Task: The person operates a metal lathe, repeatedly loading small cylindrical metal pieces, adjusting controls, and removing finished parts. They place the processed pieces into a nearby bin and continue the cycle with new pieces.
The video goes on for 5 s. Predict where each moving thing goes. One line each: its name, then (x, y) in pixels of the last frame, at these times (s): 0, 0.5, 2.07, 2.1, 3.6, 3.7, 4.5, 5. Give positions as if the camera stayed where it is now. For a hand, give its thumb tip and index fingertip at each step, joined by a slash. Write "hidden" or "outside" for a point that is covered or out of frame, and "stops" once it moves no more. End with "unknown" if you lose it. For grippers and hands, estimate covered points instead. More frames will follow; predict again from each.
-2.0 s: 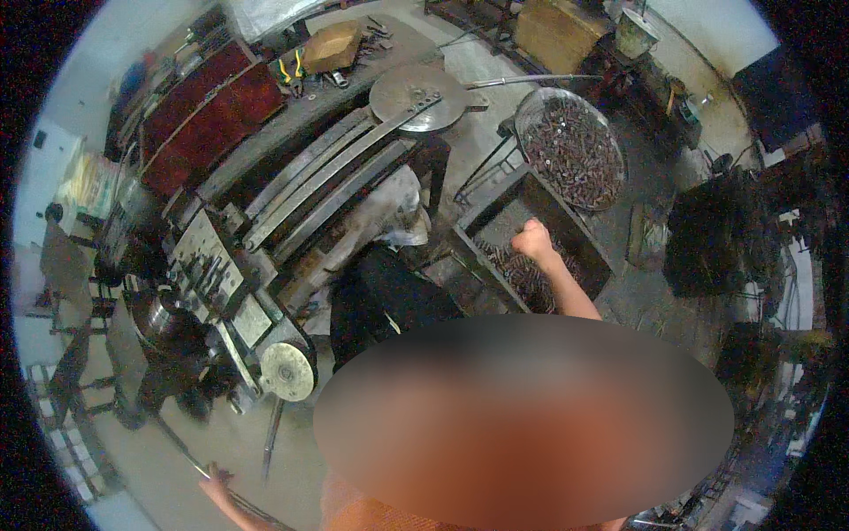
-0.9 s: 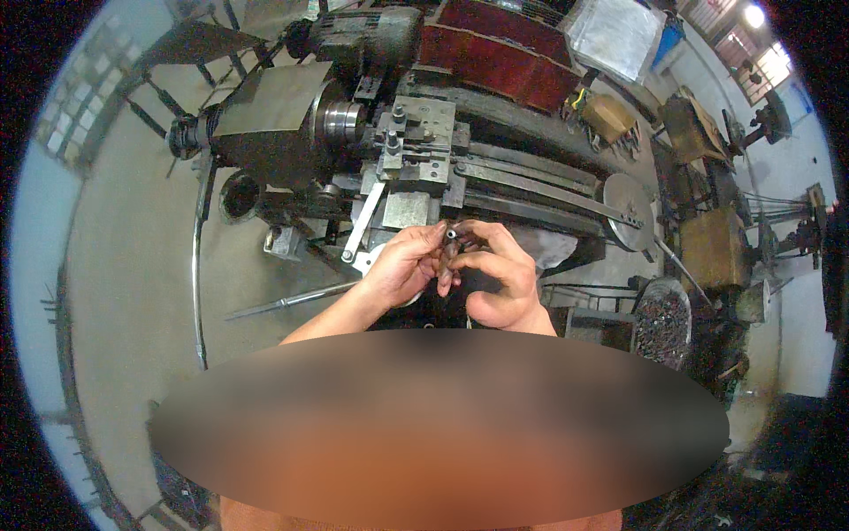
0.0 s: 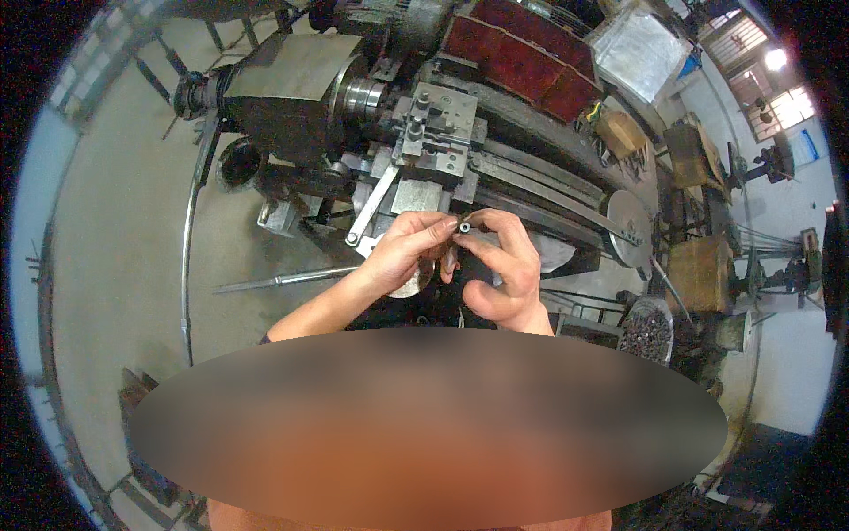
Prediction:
small cylindrical metal piece: (464, 228) (460, 226) (435, 222) (434, 221) (397, 107) (398, 107) hidden hidden
long steel clamping lever: (187, 232) (187, 232) (187, 232) (187, 232) (149, 273) (133, 255) (148, 229) (148, 229)
left hand: (448, 218)/(460, 241) (443, 219)/(456, 244) (435, 218)/(430, 236) (434, 218)/(429, 235) (159, 294)/(155, 291) (132, 277)/(129, 275) (259, 217)/(260, 208) (233, 273)/(231, 280)
right hand: (472, 275)/(466, 237) (474, 287)/(457, 240) (444, 259)/(433, 232) (443, 257)/(431, 231) (405, 120)/(401, 108) (406, 119)/(399, 108) (611, 239)/(611, 226) (657, 285)/(664, 275)

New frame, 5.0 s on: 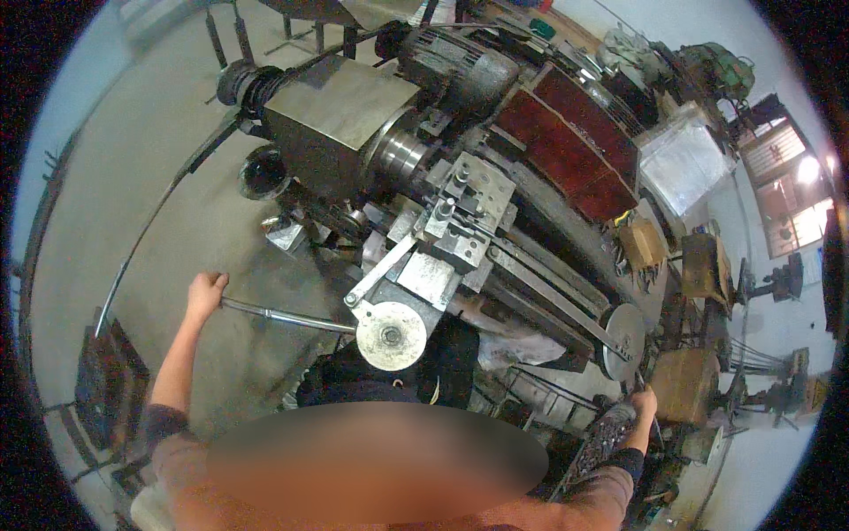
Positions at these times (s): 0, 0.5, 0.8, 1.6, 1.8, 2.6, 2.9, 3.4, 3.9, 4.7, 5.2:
small cylindrical metal piece: hidden hidden hidden hidden hidden hidden hidden hidden (442, 162) (408, 242) (401, 205)
long steel clamping lever: (154, 216) (154, 216) (154, 216) (154, 216) (154, 216) (154, 216) (154, 216) (163, 249) (174, 254) (163, 273) (163, 273)
steel feed lever with large gray disc: (649, 404) (617, 421) (611, 423) (621, 417) (640, 410) stops
left hand: (228, 276)/(224, 282) (209, 278)/(209, 284) (210, 272)/(209, 276) (208, 283)/(205, 285) (216, 293)/(213, 296) (286, 232)/(282, 226) (275, 230)/(273, 220) (168, 251)/(158, 259) (192, 271)/(179, 274) (408, 239)/(401, 258) (373, 212)/(374, 215)
right hand: (636, 395)/(646, 386) (611, 418)/(618, 417) (603, 417)/(608, 420) (613, 412)/(618, 419) (633, 400)/(638, 404) (605, 387)/(610, 379) (577, 253)/(577, 228) (432, 173)/(440, 167) (453, 173)/(448, 161) (416, 284)/(408, 253) (423, 219)/(416, 208)

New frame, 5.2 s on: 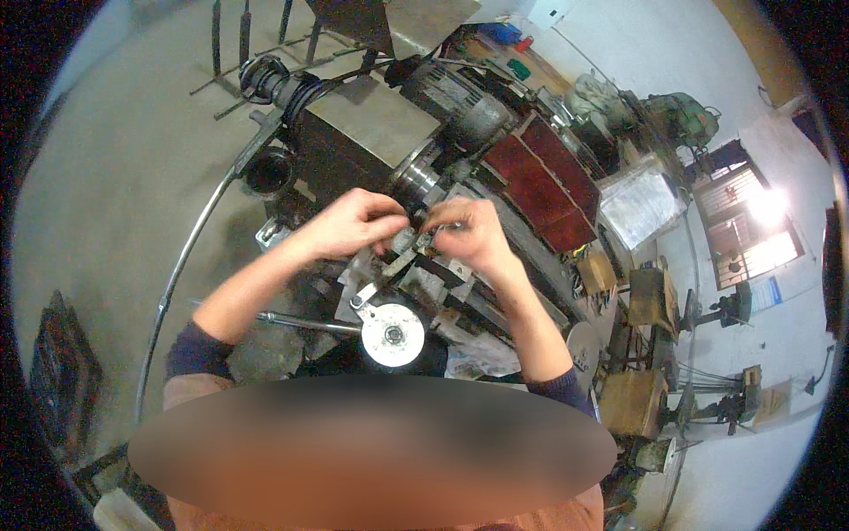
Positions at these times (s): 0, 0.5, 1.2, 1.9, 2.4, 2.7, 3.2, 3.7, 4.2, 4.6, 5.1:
small cylindrical metal piece: (419, 222) (430, 196) (432, 199) hidden hidden hidden hidden hidden hidden hidden hidden
long steel clamping lever: (187, 250) (187, 250) (146, 182) (169, 199) stops
steel feed lever with bright pivot disc: (279, 319) (279, 319) (279, 319) (279, 319) (279, 319) (273, 319) (281, 310) (270, 308) (305, 262) stops
steel feed lever with large gray disc: (604, 405) (604, 405) (604, 405) (604, 405) (599, 418) (588, 427) (569, 434) (578, 432) (569, 437) (566, 432) (597, 420)
sliding steel tool block: (464, 228) (464, 228) (464, 228) (464, 228) (446, 233) (455, 234) (456, 231) (453, 228) (453, 221) stops
left hand: (402, 224)/(397, 227) (170, 223)/(166, 225) (127, 203)/(129, 194) (262, 230)/(262, 223) (222, 268)/(217, 265) (207, 275)/(200, 280) (203, 250)/(199, 254) (191, 261)/(188, 258) (268, 197)/(264, 191) stops
right hand: (438, 235)/(431, 225) (436, 206)/(435, 198) (439, 205)/(441, 199) (570, 341)/(570, 330) (588, 414)/(598, 405) (579, 425)/(586, 424) (559, 431)/(566, 435) (569, 424)/(575, 431) (564, 426)/(569, 432) (563, 425)/(566, 433) (591, 411)/(595, 413)

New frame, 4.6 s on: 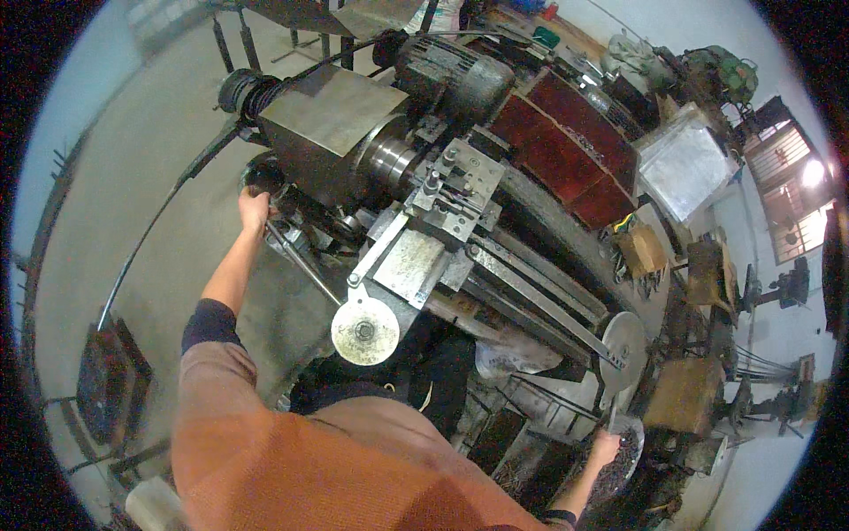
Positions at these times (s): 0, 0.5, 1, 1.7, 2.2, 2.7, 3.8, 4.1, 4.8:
long steel clamping lever: (150, 226) (150, 226) (150, 226) (150, 226) (150, 226) (147, 242) (189, 205) (193, 190) (190, 188)
steel feed lever with large gray disc: (608, 441) (644, 426) (635, 441) stops
left hand: (265, 194)/(261, 187) (265, 188)/(261, 185) (265, 234)/(256, 226) (273, 240)/(269, 230) (201, 189)/(203, 179) (166, 246)/(158, 264) (198, 210)/(191, 214) (200, 194)/(196, 201) (196, 191)/(190, 205)
right hand: (606, 429)/(610, 439) (640, 413)/(644, 416) (614, 425)/(633, 424) (492, 428)/(490, 416) (534, 318)/(529, 295) (420, 174)/(426, 167) (548, 306)/(561, 281) (555, 469)/(558, 462) (506, 477)/(510, 480)

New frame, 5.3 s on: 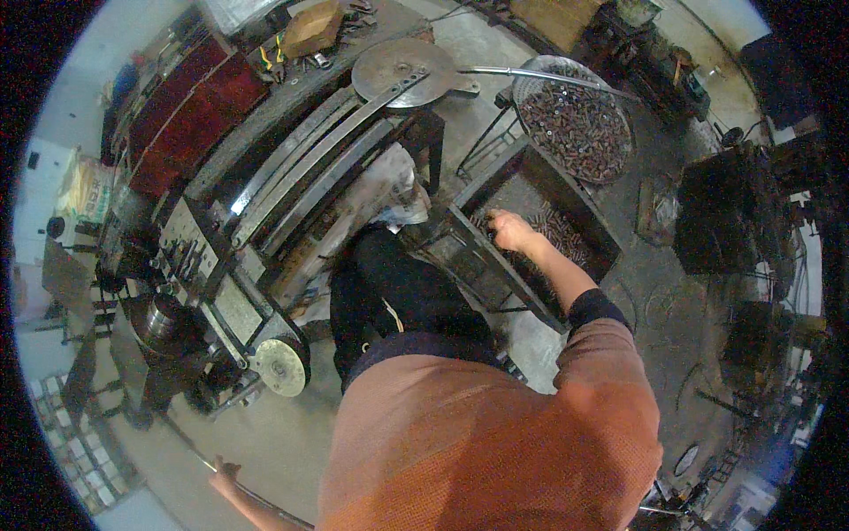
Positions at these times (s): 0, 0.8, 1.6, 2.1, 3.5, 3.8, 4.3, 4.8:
small cylindrical metal piece: hidden (498, 223) (269, 320) (254, 324) (243, 349) (171, 318) (175, 301) (178, 288)
long steel clamping lever: (207, 463) (205, 462) (214, 485) (214, 485) (214, 485) (208, 485) (242, 494) (244, 497)
left hand: (214, 454)/(226, 465) (221, 462)/(215, 466) (255, 330)/(275, 333) (242, 332)/(272, 337) (241, 364)/(240, 352) (217, 470)/(206, 464) (265, 480)/(254, 484) (268, 494)/(259, 494)
right hand: (499, 238)/(491, 223) (504, 227)/(492, 217) (317, 343)/(279, 325) (296, 342)/(260, 333) (273, 369)/(262, 341) (189, 311)/(175, 314) (184, 284)/(180, 274) (185, 290)/(181, 277)

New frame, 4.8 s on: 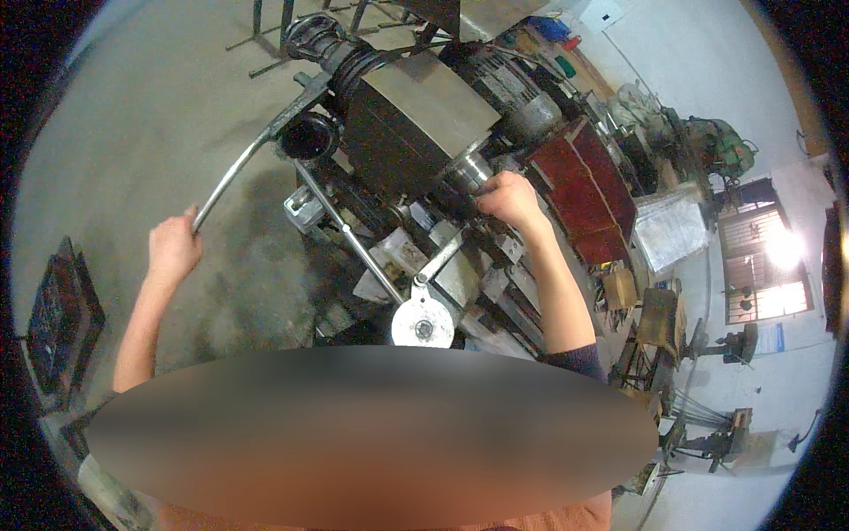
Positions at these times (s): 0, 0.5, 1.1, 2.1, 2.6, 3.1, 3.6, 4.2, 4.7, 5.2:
long steel clamping lever: (203, 215) (176, 132) (183, 157) stops
steel feed lever with bright pivot disc: (346, 232) (346, 232) (346, 232) (338, 239) (337, 237) (316, 264) (294, 291) stops
steel feed lever with large gray disc: (590, 442) (590, 442) (590, 442) (567, 453) (563, 451) (580, 445) (562, 455) (567, 443) (600, 429) (608, 428)
sliding steel tool block: (512, 216) (512, 216) (512, 216) (508, 217) (505, 214) (502, 221) (492, 227) (483, 220) (476, 222) (495, 230)
left hand: (184, 229)/(182, 213) (173, 143)/(175, 133) (282, 188)/(284, 185) (310, 173)/(311, 176) (306, 175)/(309, 178) (263, 210)/(267, 216) (236, 255)/(238, 255) (240, 246)/(242, 252) (249, 199)/(247, 185) (304, 200)/(296, 198)
right hand: (482, 204)/(488, 195) (495, 207)/(495, 190) (583, 397)/(588, 387) (561, 444)/(566, 445) (558, 440)/(561, 446) (578, 434)/(577, 442) (557, 446)/(557, 455) (564, 429)/(575, 430) (590, 415)/(602, 415) (552, 427)/(556, 424)

